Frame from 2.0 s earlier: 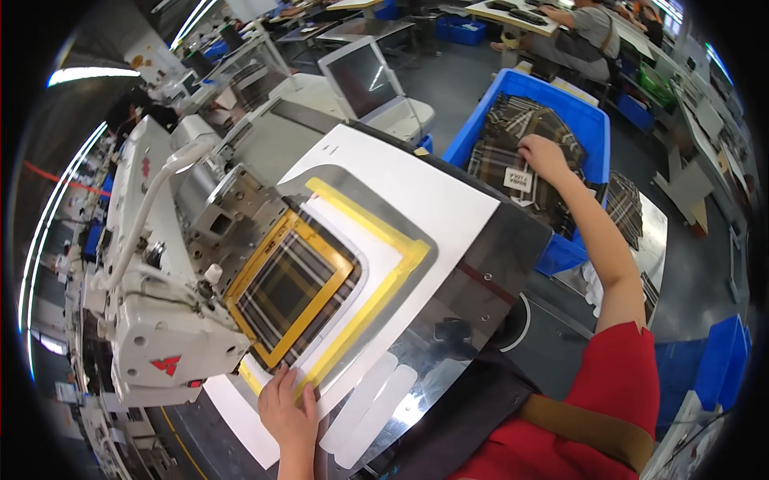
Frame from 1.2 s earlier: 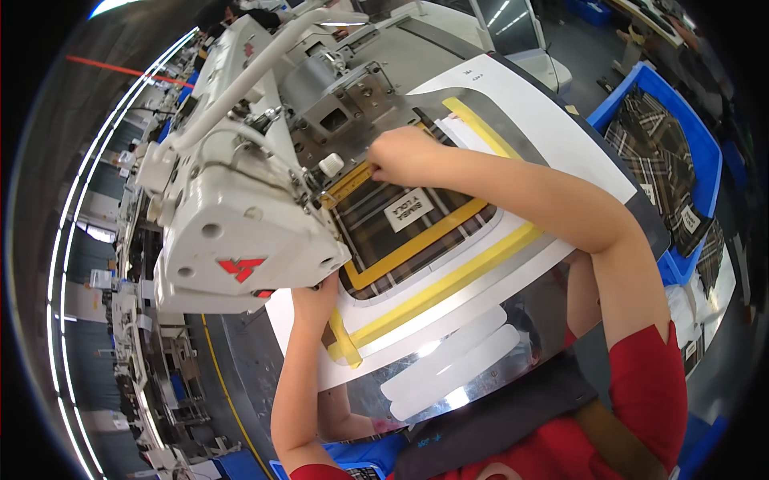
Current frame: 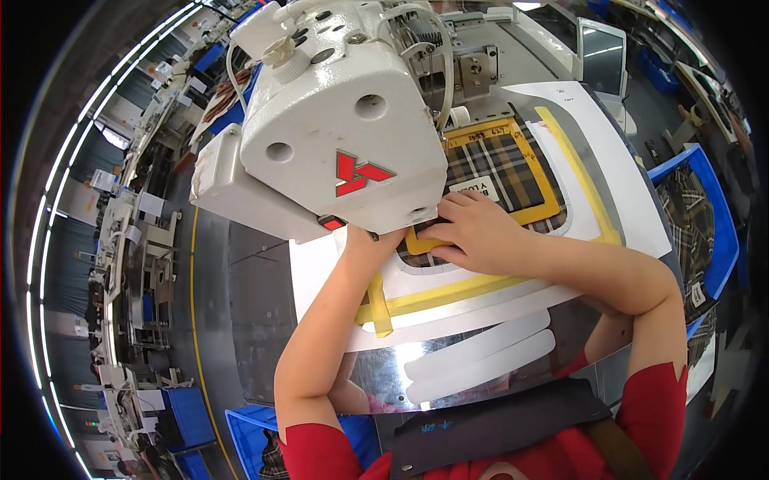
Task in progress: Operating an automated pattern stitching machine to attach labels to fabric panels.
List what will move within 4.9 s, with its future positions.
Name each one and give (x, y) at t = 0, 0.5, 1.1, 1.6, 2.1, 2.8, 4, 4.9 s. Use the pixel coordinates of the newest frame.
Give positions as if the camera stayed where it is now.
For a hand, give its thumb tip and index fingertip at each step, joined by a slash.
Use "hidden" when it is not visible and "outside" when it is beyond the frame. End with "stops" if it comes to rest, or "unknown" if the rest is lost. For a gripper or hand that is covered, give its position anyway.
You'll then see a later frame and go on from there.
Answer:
plaid fabric piece with label: (483, 182) (483, 180) (485, 175) (483, 175) (467, 197) (467, 205) (470, 199) (470, 198)
rounded plaid fabric panel: (489, 204) (489, 204) (489, 204) (489, 204) (468, 208) (470, 203) (473, 205) (479, 195)
left hand: (408, 205)/(412, 186) (408, 202)/(410, 175) (406, 206)/(413, 184) (401, 201)/(408, 169) (386, 199)/(395, 184) (376, 201)/(372, 183) (448, 231)/(450, 197) (447, 229)/(445, 195)
right hand: (437, 254)/(430, 238) (447, 250)/(436, 237) (447, 246)/(438, 232) (445, 247)/(440, 235) (435, 204)/(427, 185) (443, 206)/(430, 185) (521, 180)/(514, 157) (514, 190)/(510, 165)

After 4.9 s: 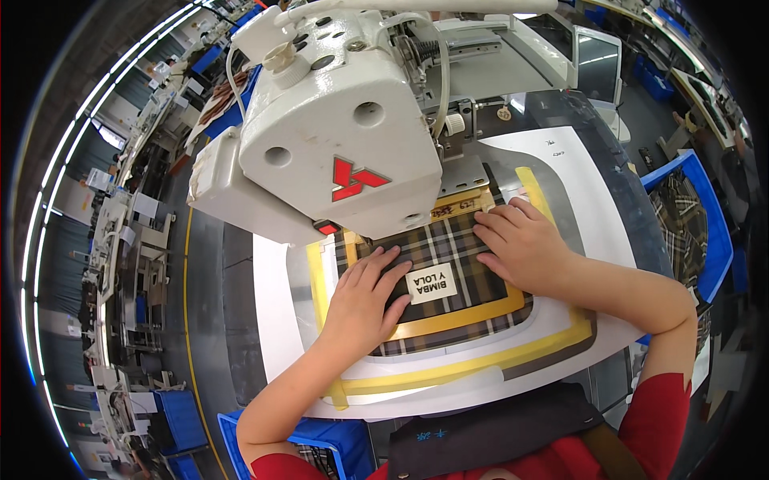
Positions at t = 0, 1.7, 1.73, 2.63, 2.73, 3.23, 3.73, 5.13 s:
plaid fabric piece with label: (433, 266) (400, 275) (399, 275) (399, 267) (397, 265) (393, 265) (393, 274) (429, 254)
rounded plaid fabric panel: (433, 282) (404, 286) (403, 286) (400, 273) (398, 272) (394, 274) (395, 285) (430, 271)
left hand: (406, 297)/(406, 263) (445, 272)/(457, 242) (445, 272)/(456, 242) (452, 310)/(455, 286) (452, 309)/(454, 285) (454, 304)/(453, 278) (436, 320)/(435, 283) (429, 380)/(441, 373)
right hand: (483, 257)/(481, 229) (486, 314)/(475, 294) (486, 314)/(474, 294) (483, 304)/(469, 285) (483, 301)/(468, 283) (486, 290)/(470, 278) (487, 293)/(476, 276) (517, 293)/(510, 259)

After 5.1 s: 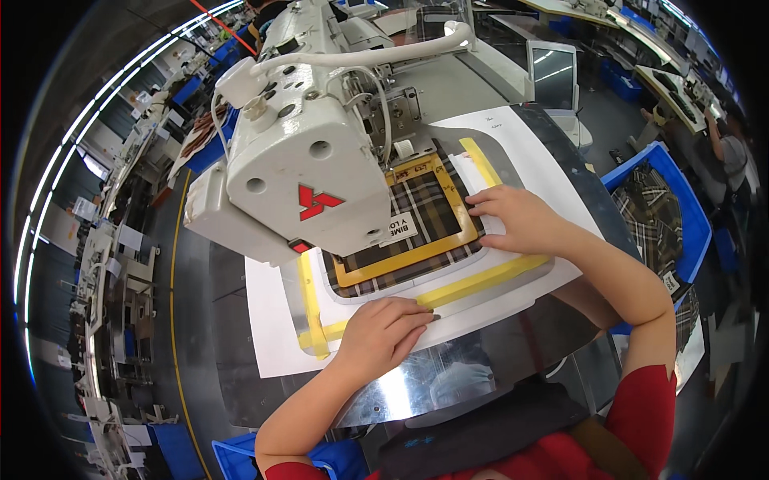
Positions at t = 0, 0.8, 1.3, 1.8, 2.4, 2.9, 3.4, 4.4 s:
plaid fabric piece with label: (402, 220) (477, 178) (308, 326) (262, 476) outside stops
rounded plaid fabric panel: (405, 234) (474, 182) (308, 325) (262, 476) outside stops
white backing strip: hidden hidden (421, 343) (406, 357) (359, 394) (381, 258) (385, 245) (390, 249)
left hand: (417, 328)/(427, 316) (393, 328)/(399, 315) (262, 338)/(250, 315) outside (401, 363)/(409, 319) (382, 291)/(373, 269) (406, 301)/(392, 261) (403, 296)/(390, 260)
right hand: (485, 242)/(473, 215) (537, 157)/(537, 157) (446, 331)/(437, 318) (454, 325)/(451, 321) (438, 353)/(422, 353) (402, 246)/(408, 239) (396, 243)/(402, 231) (379, 244)/(376, 232)

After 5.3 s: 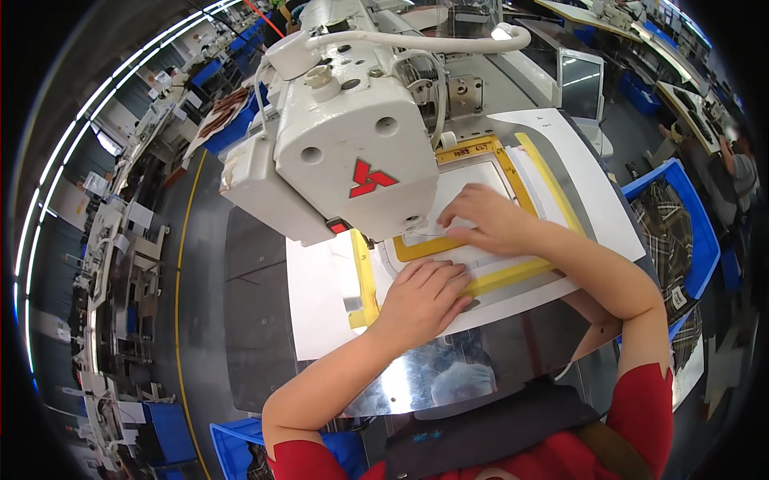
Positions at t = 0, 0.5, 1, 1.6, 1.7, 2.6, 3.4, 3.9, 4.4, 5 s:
rounded plaid fabric panel: (314, 406) (314, 406) (314, 406) (315, 404) (312, 405) (286, 405) (335, 360) (355, 310) (424, 280) (464, 264)
left hand: (465, 298)/(467, 277) (436, 306)/(438, 290) (295, 406)/(298, 404) (336, 385)/(332, 384) (332, 386)/(330, 385) (231, 409)/(236, 402) (363, 285)/(345, 269) (358, 225)/(352, 212) (349, 242)/(336, 226) (369, 234)/(366, 214)
right hand: (451, 230)/(456, 222) (516, 203)/(517, 205) (463, 347)/(453, 338) (442, 355)/(432, 349) (441, 353)/(433, 349) (432, 356)/(426, 353) (423, 323)/(397, 315) (421, 304)/(399, 297) (507, 275)/(487, 261) (518, 180)/(514, 171)

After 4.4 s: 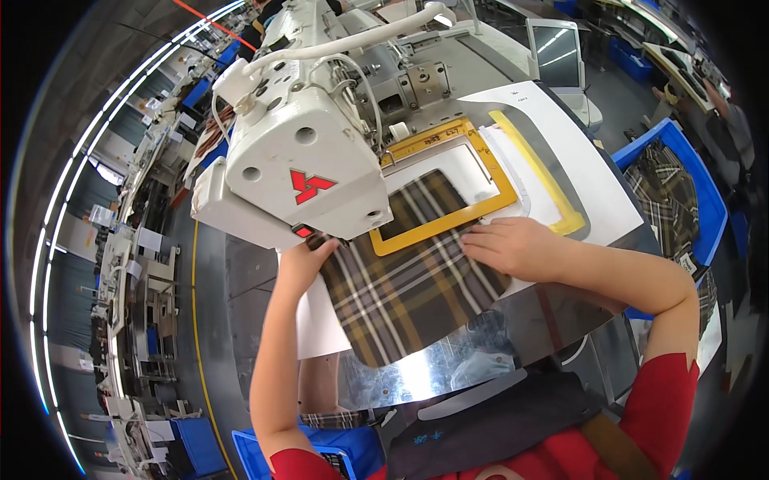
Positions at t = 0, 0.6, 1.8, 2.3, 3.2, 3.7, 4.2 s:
rounded plaid fabric panel: (408, 274) (450, 252) (436, 197) (435, 195) (445, 202) stops
plaid fabric piece with label: hidden hidden hidden hidden (648, 220) (637, 210) (579, 146)
left hand: (334, 245)/(322, 231) (355, 234)/(350, 215) (421, 308)/(411, 273) (416, 308)/(406, 273) (394, 305)/(390, 282) (395, 304)/(395, 281) (404, 299)/(401, 275)
right hand: (491, 259)/(468, 248) (494, 161)/(491, 151) (506, 253)/(497, 236) (504, 252)/(497, 236) (626, 172)/(628, 167) (658, 198)/(664, 196) (591, 90)/(577, 78)

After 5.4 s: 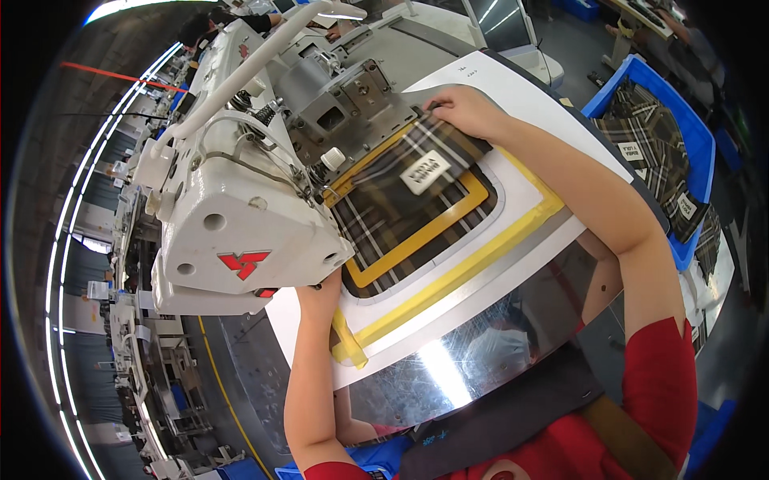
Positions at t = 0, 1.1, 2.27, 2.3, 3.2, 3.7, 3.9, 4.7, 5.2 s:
rounded plaid fabric panel: (415, 234) (415, 234) (415, 234) (415, 234) (415, 234) (416, 240) (425, 252) (441, 268) (440, 272)
plaid fabric piece with label: (406, 186) (397, 199) (408, 193) (409, 193) (410, 186) (419, 222) (428, 232) (439, 253) (437, 256)
left hand: (334, 253)/(328, 240) (350, 246)/(342, 229) (352, 239)/(347, 217) (351, 238)/(346, 216) (345, 226)/(336, 197) (342, 248)/(348, 232) (348, 258)/(348, 243) (388, 314)/(380, 294) (416, 303)/(407, 273)
right hand: (426, 114)/(415, 111) (388, 263)/(374, 251) (400, 269)/(385, 260) (400, 268)/(384, 260) (401, 258)/(389, 248) (388, 240)/(373, 223) (397, 251)/(379, 235) (479, 218)/(466, 191) (482, 220)/(468, 197)

